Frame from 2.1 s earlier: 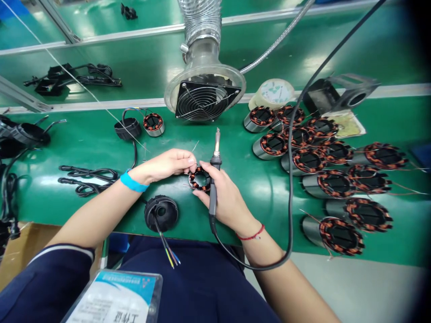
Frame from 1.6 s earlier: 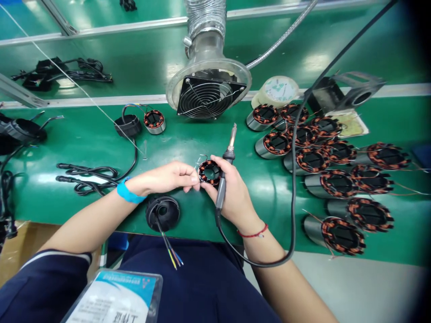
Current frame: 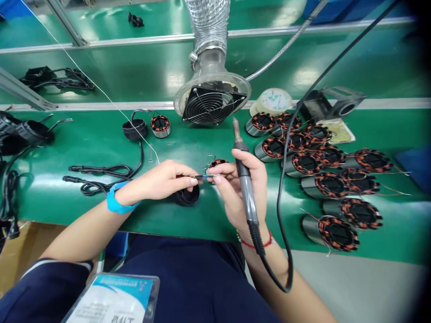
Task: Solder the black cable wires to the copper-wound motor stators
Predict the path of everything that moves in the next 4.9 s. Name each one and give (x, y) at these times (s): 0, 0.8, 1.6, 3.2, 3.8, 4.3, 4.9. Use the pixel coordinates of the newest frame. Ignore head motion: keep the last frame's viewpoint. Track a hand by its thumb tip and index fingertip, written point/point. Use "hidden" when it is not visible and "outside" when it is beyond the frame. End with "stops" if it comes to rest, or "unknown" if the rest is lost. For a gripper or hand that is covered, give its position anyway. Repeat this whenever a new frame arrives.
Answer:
soldering iron: (244, 178) (242, 178) (266, 193) (265, 204) (254, 190) (241, 183) (228, 175)
black cable with round cap: (187, 193) (185, 199) (182, 178) (183, 178) (184, 179) (187, 183) (180, 188)
left hand: (199, 184)/(197, 191) (209, 176)/(202, 187) (201, 157)/(200, 159) (203, 156)/(204, 160) (203, 156)/(204, 160) (201, 159)/(197, 164) (203, 157)/(200, 161)
right hand: (215, 177)/(233, 155) (213, 178)/(233, 154) (242, 178)/(247, 162) (238, 186)/(243, 177) (235, 185)/(250, 166) unknown

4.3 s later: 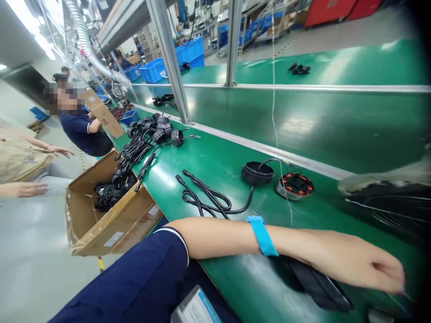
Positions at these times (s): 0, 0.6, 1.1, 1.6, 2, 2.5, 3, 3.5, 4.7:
black cable with round cap: (320, 285) (307, 283) (339, 300) (341, 300) (321, 281) (325, 285) (327, 286) (323, 283) (322, 283)
left hand: (394, 286)/(389, 293) (415, 295)/(399, 294) outside/(424, 311) (425, 304)/(413, 309) (391, 285)/(384, 291) (377, 282)/(370, 286) (379, 282)/(370, 285) (376, 280)/(371, 286) (380, 279)/(381, 291)

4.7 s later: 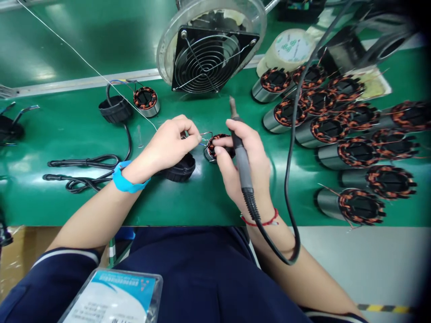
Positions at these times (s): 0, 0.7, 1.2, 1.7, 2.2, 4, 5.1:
soldering iron: (242, 161) (236, 153) (249, 153) (236, 153) (282, 189) (273, 179) hidden
left hand: (194, 139)/(195, 146) (202, 138)/(209, 143) (199, 140)/(206, 144) (194, 140)/(199, 144) (201, 142)/(202, 148) (206, 139)/(205, 144) unknown
right hand: (217, 150)/(221, 124) (212, 145)/(224, 115) (215, 139)/(229, 109) (215, 149)/(217, 122) (247, 169)/(259, 148) (243, 162)/(250, 136) unknown

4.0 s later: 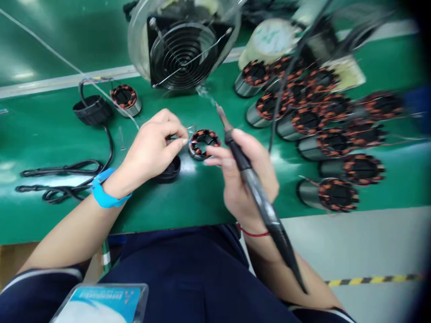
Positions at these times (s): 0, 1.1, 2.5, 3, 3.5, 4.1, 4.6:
soldering iron: (249, 178) hidden hidden hidden (215, 149) (216, 163) (200, 159)
copper-wound motor stator: (204, 144) hidden hidden hidden (197, 154) (190, 163) (186, 160)
black cable with round cap: (168, 170) hidden hidden hidden hidden (150, 176) (151, 178)

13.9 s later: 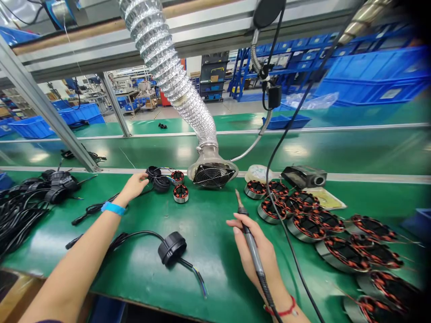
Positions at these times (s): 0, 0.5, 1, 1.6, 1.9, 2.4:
soldering iron: (251, 242) (241, 248) outside (287, 274) (251, 250) (237, 238)
black cable with round cap: (172, 249) (172, 249) (178, 238) (185, 230) (191, 235) (191, 235)
copper-wound motor stator: (374, 312) (374, 312) (374, 312) (270, 258) (226, 243) (225, 233)
thin solder wire: (136, 171) (142, 176) (150, 199) (157, 181) (151, 177) (157, 167)
left hand: (148, 180)/(149, 178) (189, 220)/(184, 225) (195, 267)/(192, 274) (204, 248)/(199, 255) (205, 221)/(197, 231) (210, 227)/(203, 229)
right hand: (236, 228)/(232, 217) (220, 239)/(221, 218) (330, 320)/(305, 293) (274, 270)/(265, 249) (249, 257)/(232, 227) (227, 245)/(222, 219)

